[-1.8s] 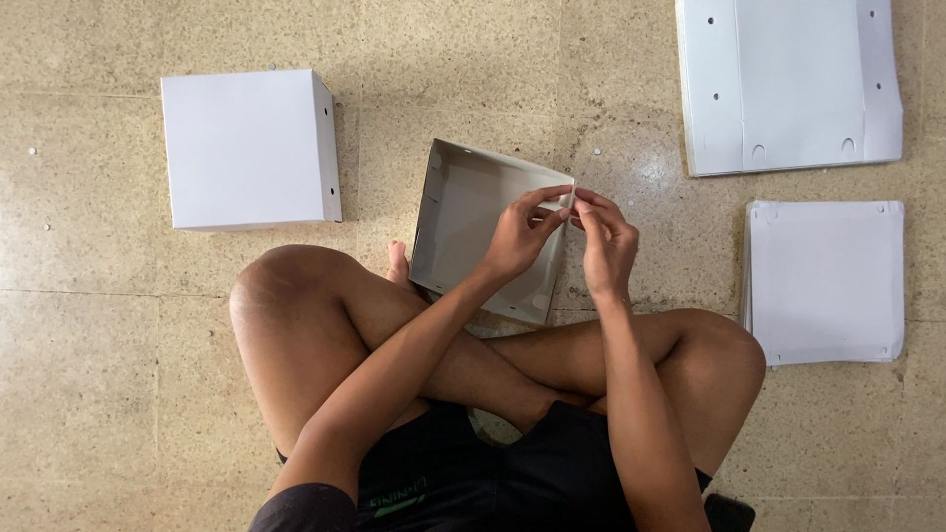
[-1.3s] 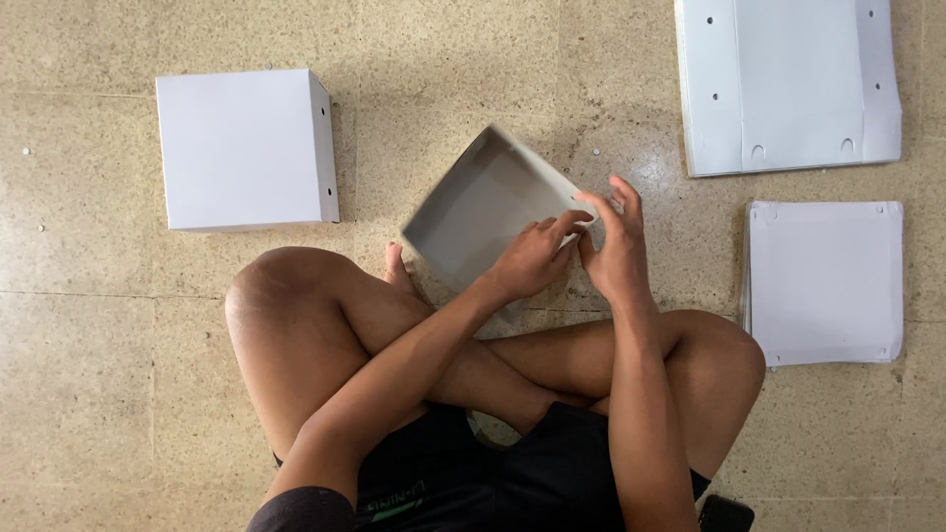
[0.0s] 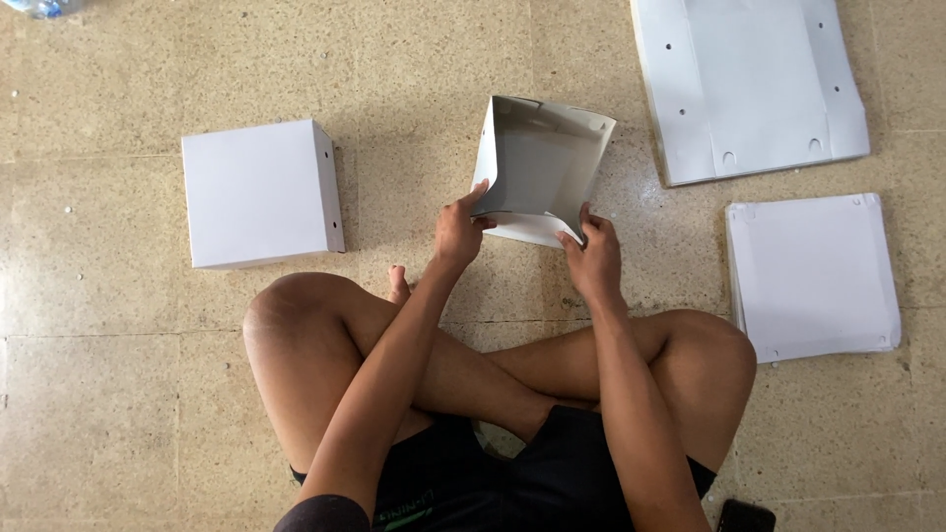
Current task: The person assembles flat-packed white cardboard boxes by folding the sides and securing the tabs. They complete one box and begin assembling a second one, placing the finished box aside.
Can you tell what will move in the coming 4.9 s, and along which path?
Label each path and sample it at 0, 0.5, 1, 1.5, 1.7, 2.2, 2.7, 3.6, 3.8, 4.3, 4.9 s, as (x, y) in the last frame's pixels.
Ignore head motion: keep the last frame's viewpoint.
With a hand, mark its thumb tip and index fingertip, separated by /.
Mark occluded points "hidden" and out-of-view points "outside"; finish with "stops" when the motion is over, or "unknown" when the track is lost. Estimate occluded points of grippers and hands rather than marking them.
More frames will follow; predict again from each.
deep open cardboard box with grey interior: (541, 171) (529, 165) (497, 172) (511, 182) (515, 177) (447, 180) (415, 174) (387, 170) stops
shallow foldable cardboard lid: (814, 276) (814, 276) (814, 276) (814, 276) (814, 276) (814, 276) (814, 276) (814, 276) (816, 272) (830, 275) (535, 261)
left hand: (495, 223)/(486, 182) (440, 189)/(424, 198) (450, 191)/(419, 190) (467, 250)/(449, 197) (463, 251)/(445, 198) (470, 306)/(469, 260) (466, 297)/(448, 249) (674, 291)/(688, 272) (741, 298)/(795, 285) (689, 279)/(711, 244) (494, 312)/(491, 281)
right hand: (560, 235)/(587, 208) (600, 211)/(631, 195) (562, 243)/(627, 187) (539, 237)/(570, 208) (538, 240)/(566, 197) (473, 259)/(471, 246) (479, 241)/(499, 200) (753, 309)/(769, 295) (765, 321)/(777, 297) (849, 338)/(872, 310) (597, 297)/(589, 308)

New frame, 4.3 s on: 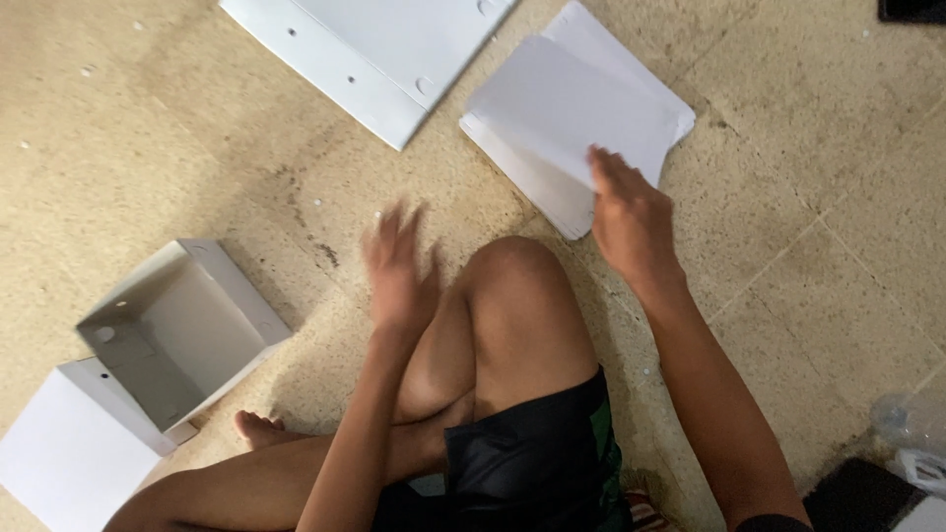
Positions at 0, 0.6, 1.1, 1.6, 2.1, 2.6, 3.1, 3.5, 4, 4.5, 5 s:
shallow foldable cardboard lid: (562, 130) (337, 320) (324, 319) (311, 298) (331, 283) (312, 288) (309, 278) (333, 262) (344, 259) (338, 253) (336, 244)
left hand: (440, 245)/(425, 206) (321, 402)/(301, 378) (352, 395)/(346, 370) (347, 370)/(346, 363) (373, 352)/(372, 349) (362, 334)/(367, 327) (366, 344)/(318, 309) (363, 348)/(311, 350) (337, 346)/(318, 325) (341, 357)/(316, 329) (335, 340)/(302, 326)
right hand: (600, 185)/(591, 150) (402, 310)/(411, 319) (369, 329)/(387, 311) (370, 323)/(379, 303) (398, 291)/(397, 283) (390, 300)/(388, 287) (395, 283)/(395, 264) (412, 276)/(418, 257) (400, 287)/(408, 258) (417, 267)/(416, 255) (425, 270)/(417, 248)

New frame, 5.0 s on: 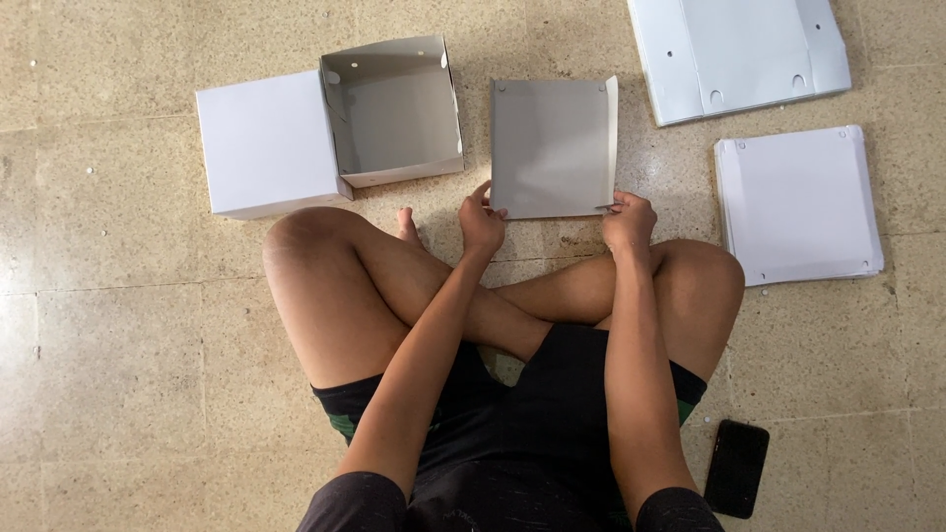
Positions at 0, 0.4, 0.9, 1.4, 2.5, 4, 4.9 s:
shallow foldable cardboard lid: (553, 148) (551, 148) (555, 149) (561, 150) (553, 145) (534, 144) (504, 149)
left hand: (502, 211)/(488, 182) (508, 208)/(486, 187) (489, 206)/(491, 202) (490, 209)/(481, 179) (516, 222)/(512, 215) (582, 216)/(586, 204) (565, 202)/(564, 196)
right hand: (608, 216)/(612, 196) (598, 219)/(605, 200) (598, 219)/(611, 204) (599, 218)/(608, 206) (589, 207)/(628, 183) (599, 200)/(602, 184) (574, 194)/(575, 185)

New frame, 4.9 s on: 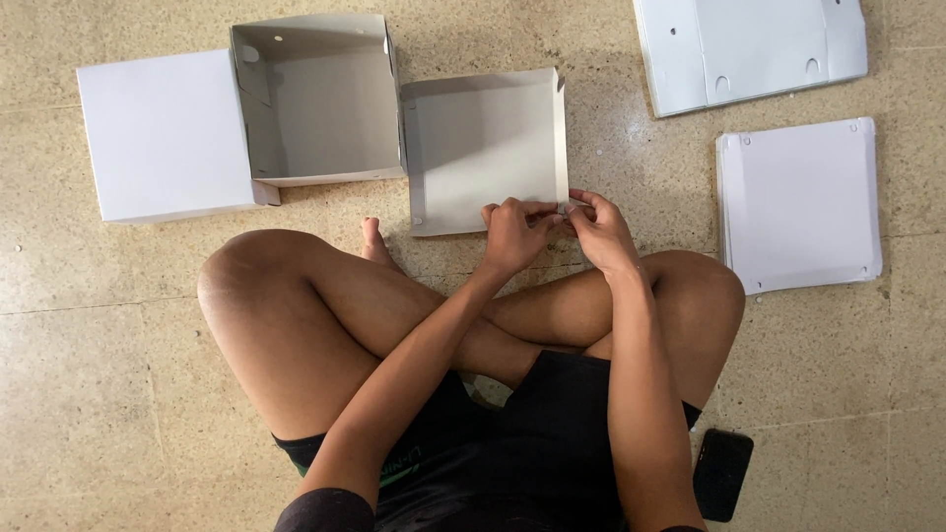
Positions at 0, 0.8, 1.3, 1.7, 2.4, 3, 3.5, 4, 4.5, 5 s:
shallow foldable cardboard lid: (486, 152) (488, 152) (487, 145) (489, 145) (485, 147) (485, 147) (485, 146) (480, 151) (481, 161) (482, 183)
left hand: (555, 216)/(555, 208) (555, 210)/(558, 208) (552, 205)/(558, 201) (551, 206)/(559, 202) (556, 206)/(558, 201) (554, 202)/(558, 202) (553, 207)/(556, 203) (548, 208)/(550, 203) (542, 223)/(546, 220) (529, 258)/(528, 221)
right hand: (566, 206)/(567, 193) (564, 212)/(571, 195) (564, 205)/(570, 189) (565, 203)/(571, 188) (561, 208)/(570, 193) (562, 207)/(572, 194) (560, 206)/(574, 197) (558, 210)/(566, 200) (554, 221)/(550, 218) (555, 181)/(564, 181)

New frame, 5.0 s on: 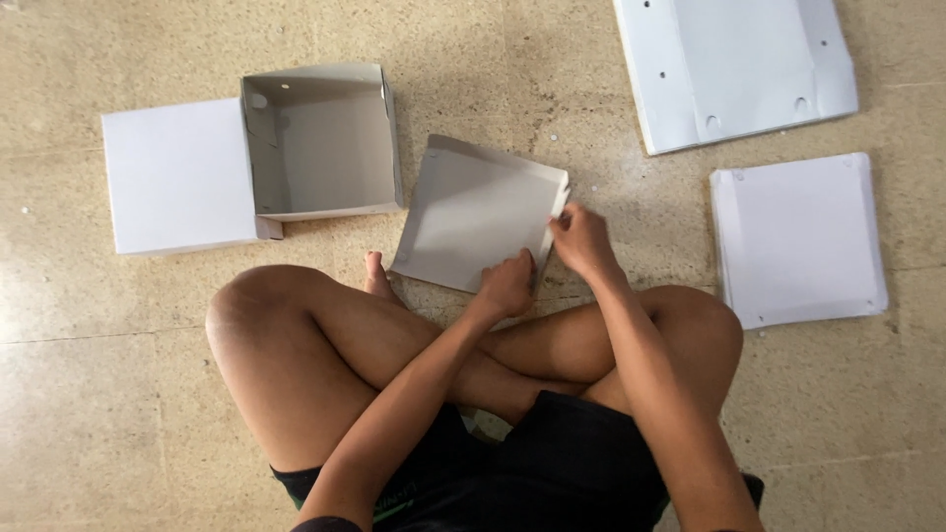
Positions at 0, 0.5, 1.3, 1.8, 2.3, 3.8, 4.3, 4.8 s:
shallow foldable cardboard lid: (479, 220) (472, 224) (476, 224) (483, 225) (489, 220) (481, 225) (506, 217) (510, 177)
left hand: (526, 292)/(525, 256) (563, 174)/(555, 163) (549, 186)/(540, 179) (554, 181)/(554, 181) (564, 174)/(562, 174) (560, 195)/(562, 183) (568, 205)/(564, 179) (550, 196)/(541, 156)
right hand: (548, 218)/(558, 218) (553, 204)/(557, 197) (561, 184)/(557, 187) (565, 175)/(560, 177) (567, 176)/(562, 182) (567, 181)/(564, 176) (588, 177)/(586, 177) (574, 179)/(588, 168)

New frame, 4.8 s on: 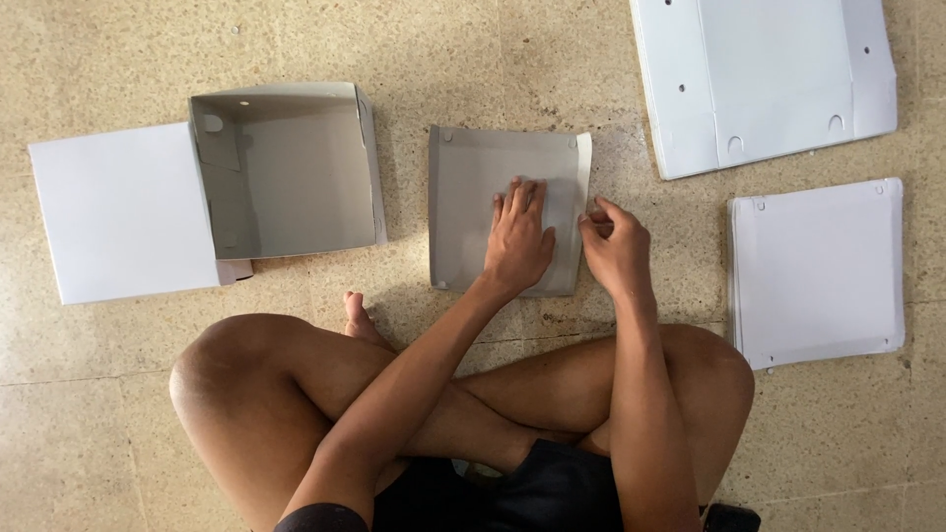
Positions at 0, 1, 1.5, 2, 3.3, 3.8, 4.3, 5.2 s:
shallow foldable cardboard lid: (507, 211) (480, 192) (492, 171) (495, 164) (485, 150) (469, 160) (468, 161) (489, 235)
left hand: (551, 231)/(542, 186) (558, 238)/(542, 196) (557, 247)/(553, 199) (555, 245)/(547, 224) (542, 229)/(542, 226) (543, 227)/(543, 226) (538, 230)/(541, 224) (550, 240)/(546, 244)
right hand: (580, 220)/(594, 203) (570, 226)/(569, 220) (552, 233)/(561, 226) (564, 221)/(562, 214) (544, 229)/(551, 219) (550, 229)/(553, 211) (545, 228)/(549, 213) (567, 217)/(574, 200)

